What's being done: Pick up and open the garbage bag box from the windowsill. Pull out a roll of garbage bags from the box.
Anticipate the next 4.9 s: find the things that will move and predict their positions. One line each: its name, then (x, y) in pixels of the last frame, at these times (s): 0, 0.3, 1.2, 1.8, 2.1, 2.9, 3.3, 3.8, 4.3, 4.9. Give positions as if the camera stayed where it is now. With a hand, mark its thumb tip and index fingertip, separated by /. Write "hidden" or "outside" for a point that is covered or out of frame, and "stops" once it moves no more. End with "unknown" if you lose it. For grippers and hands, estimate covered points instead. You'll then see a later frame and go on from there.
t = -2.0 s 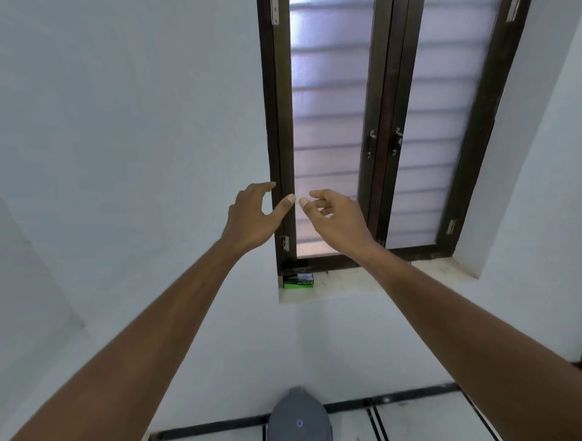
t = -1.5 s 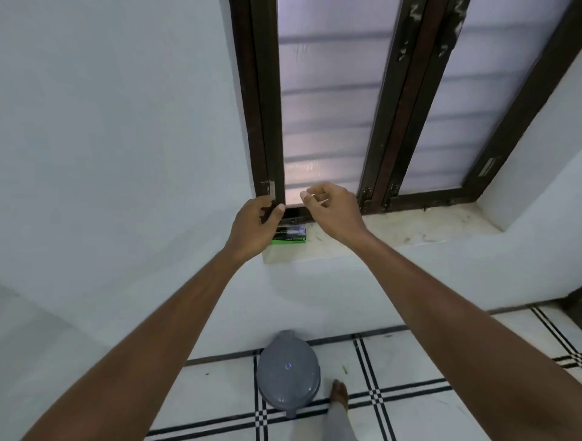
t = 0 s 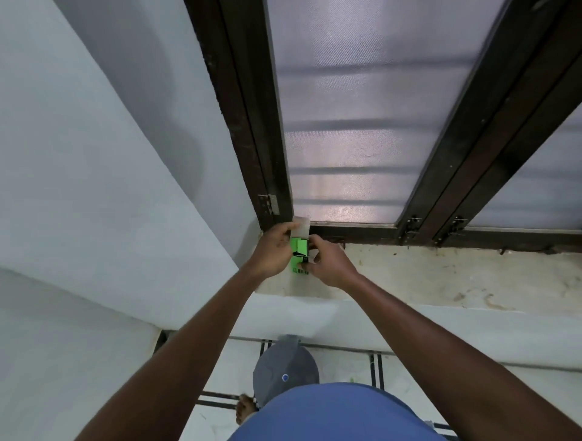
green and black garbage bag box: (299, 254) (304, 254) (313, 260) (316, 263) (315, 265) (325, 260) (323, 256) (369, 274) stops
black roll of garbage bags: hidden hidden hidden (315, 252) (312, 256) (311, 249) (297, 229) (306, 242) (299, 247) (317, 256)
black garbage bag: hidden hidden hidden hidden hidden hidden hidden hidden (322, 237) (344, 284)
left hand: (287, 248)/(299, 229) (292, 240)/(302, 241) (317, 244)/(309, 244) (308, 264)/(309, 252) (302, 250)/(297, 245) (313, 259)/(305, 250) (295, 217)/(289, 216) (313, 228)/(312, 227) (312, 234)/(318, 236) (339, 263)/(328, 245)
right hand: (300, 266)/(302, 244) (304, 268)/(312, 241) (325, 242)/(329, 238) (308, 259)/(315, 240) (306, 269)/(311, 244) (308, 274)/(318, 249) (307, 268)/(323, 234) (320, 246)/(316, 243) (339, 239)/(333, 246) (331, 219)/(325, 230)

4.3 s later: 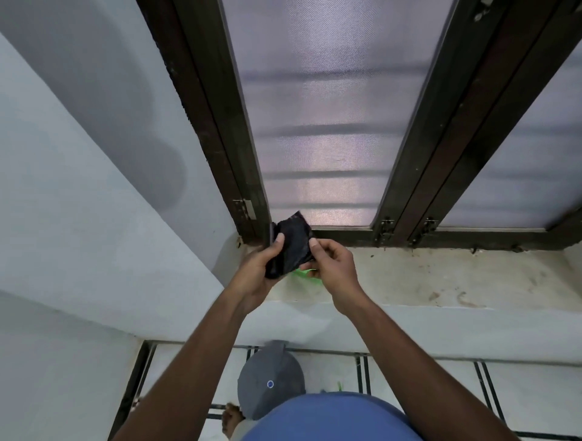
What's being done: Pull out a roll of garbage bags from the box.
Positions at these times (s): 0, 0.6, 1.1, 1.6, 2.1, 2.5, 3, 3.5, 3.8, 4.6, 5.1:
black roll of garbage bags: (274, 251) (290, 259) (267, 246) (287, 255) (267, 262) (278, 249) (266, 253) (276, 253) (259, 255) (264, 259) (281, 259)
black garbage bag: (296, 240) (318, 286) (315, 249) (315, 264) (306, 260) (322, 269) (317, 255) (310, 254) (310, 258) (351, 277) (348, 261)
left hand: (285, 238)/(293, 239) (312, 266)/(302, 248) (277, 236)/(286, 237) (282, 240)/(298, 240) (281, 244)/(286, 239) (271, 231)/(292, 232) (277, 235)/(287, 234) (270, 237)/(281, 236) (275, 244)/(280, 237) (276, 253)/(283, 247) (293, 251)/(292, 245)
right hand: (313, 242)/(308, 249) (302, 222)/(298, 234) (299, 243)/(325, 249) (292, 229)/(294, 232) (301, 244)/(324, 247) (293, 229)/(295, 234) (296, 243)/(310, 246) (288, 237)/(292, 222) (290, 245)/(292, 248) (320, 232)/(317, 233) (333, 228)/(345, 212)

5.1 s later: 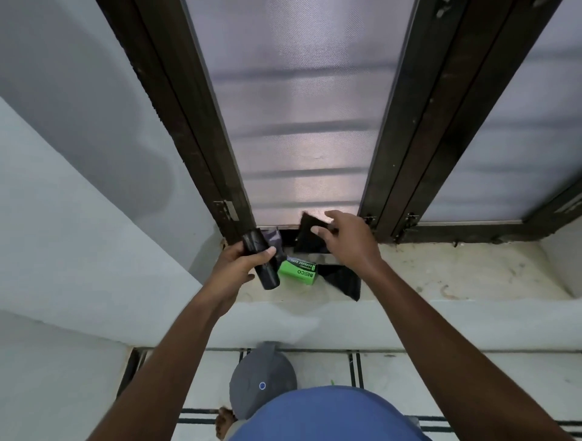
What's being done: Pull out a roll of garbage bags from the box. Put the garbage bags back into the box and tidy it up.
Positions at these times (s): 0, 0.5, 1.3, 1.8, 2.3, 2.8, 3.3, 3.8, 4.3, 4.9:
green and black garbage bag box: (298, 270) (298, 270) (266, 266) (254, 250) (249, 263) (241, 261) (251, 265) (257, 272) (256, 259) (254, 259)
black roll of garbage bags: (262, 259) (284, 259) (299, 267) (300, 257) (266, 250) (251, 250) hidden hidden hidden hidden
black garbage bag: (329, 259) (316, 255) stops
left hand: (274, 251)/(273, 245) (276, 257)/(274, 250) (264, 271)/(261, 271) (256, 251)/(254, 243) (249, 274)/(252, 265) (259, 268)/(241, 259) (250, 262)/(248, 245) (250, 267)/(250, 249) (249, 267)/(253, 249) (270, 263)/(256, 250)
right hand: (315, 226)/(327, 211) (300, 243)/(293, 247) (317, 268)/(327, 268) (323, 260)/(328, 257) (274, 245)/(276, 238) (264, 256)/(257, 243) (256, 266)/(256, 243) (259, 253)/(262, 247) (261, 255)/(260, 238) (259, 256)/(263, 245)

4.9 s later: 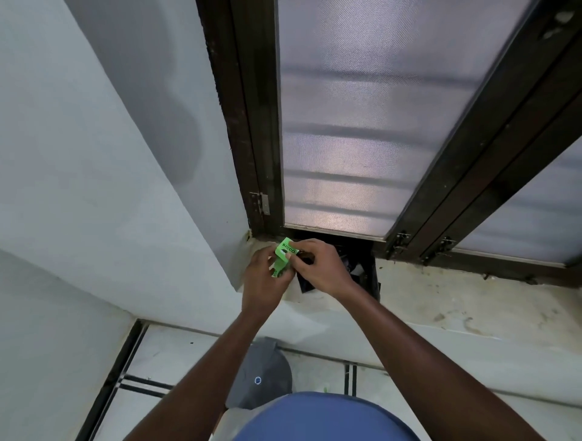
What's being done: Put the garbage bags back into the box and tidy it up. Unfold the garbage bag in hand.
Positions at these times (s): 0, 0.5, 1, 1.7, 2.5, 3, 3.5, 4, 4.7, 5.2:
green and black garbage bag box: (283, 257) (285, 256) (282, 257) (281, 256) (269, 259) stops
black garbage bag: (353, 266) (353, 266) (353, 266) (353, 266) (335, 270) (361, 283) (352, 306) (316, 343) outside hidden
left hand: (296, 263)/(283, 248) (296, 265)/(279, 250) (282, 263)/(278, 255) (268, 266)/(269, 266) (313, 288)/(315, 289) (328, 301)/(334, 289) (330, 298)/(332, 306) (291, 337)/(272, 341) (187, 413)/(209, 385) outside
right hand: (287, 254)/(290, 244) (290, 257)/(293, 246) (286, 262)/(287, 252) (288, 273)/(292, 251) (339, 279)/(343, 271) (347, 314)/(368, 293) (358, 309)/(351, 314) (297, 332)/(296, 330) (258, 388)/(256, 395) outside

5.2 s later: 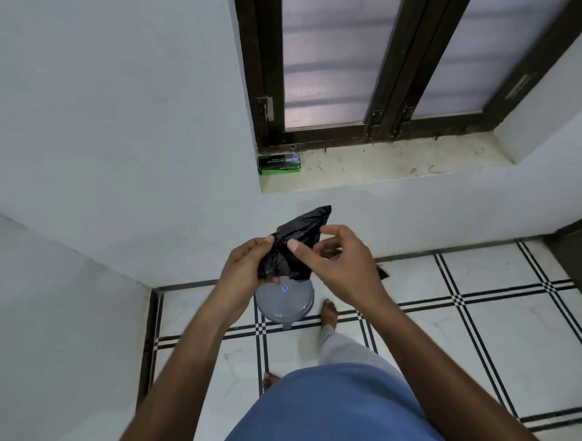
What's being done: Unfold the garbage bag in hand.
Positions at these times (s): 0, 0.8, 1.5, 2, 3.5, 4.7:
black garbage bag: (293, 242) (281, 283) (264, 304) (291, 243) (327, 266) (336, 267)
left hand: (272, 239)/(280, 252) (226, 254)/(244, 264) (230, 259)/(242, 277) (244, 233)/(258, 241) (308, 251)/(308, 238) (278, 282)/(272, 269)
right hand: (296, 241)/(315, 235) (336, 253)/(329, 255) (293, 276)/(299, 276) (358, 214)/(346, 222) (338, 263)/(338, 197) (380, 220)/(365, 220)

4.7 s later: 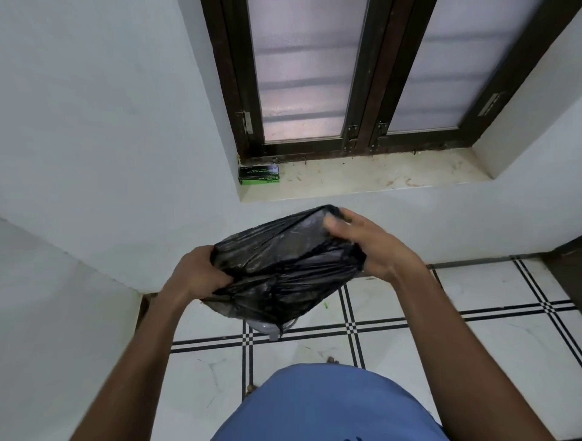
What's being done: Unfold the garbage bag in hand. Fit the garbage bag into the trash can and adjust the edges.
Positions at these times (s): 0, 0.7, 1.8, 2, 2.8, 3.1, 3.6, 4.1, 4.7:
black garbage bag: (282, 268) (275, 267) (274, 306) (255, 242) (268, 315) (284, 328) (293, 306) (297, 325) (278, 323)
left hand: (232, 282)/(229, 271) (206, 249)/(194, 269) (192, 272)/(196, 270) (177, 218)/(183, 215) (197, 289)/(212, 289) (211, 294)/(215, 292) (260, 311)/(253, 289) (248, 324)/(252, 324) (244, 321)/(251, 317)
right hand: (321, 224)/(316, 225) (331, 238)/(337, 245) (321, 251)/(312, 247) (324, 207)/(317, 182) (329, 305)/(320, 312) (348, 298)/(337, 295) (316, 274)/(338, 257) (318, 277)/(327, 293) (293, 278)/(302, 295)

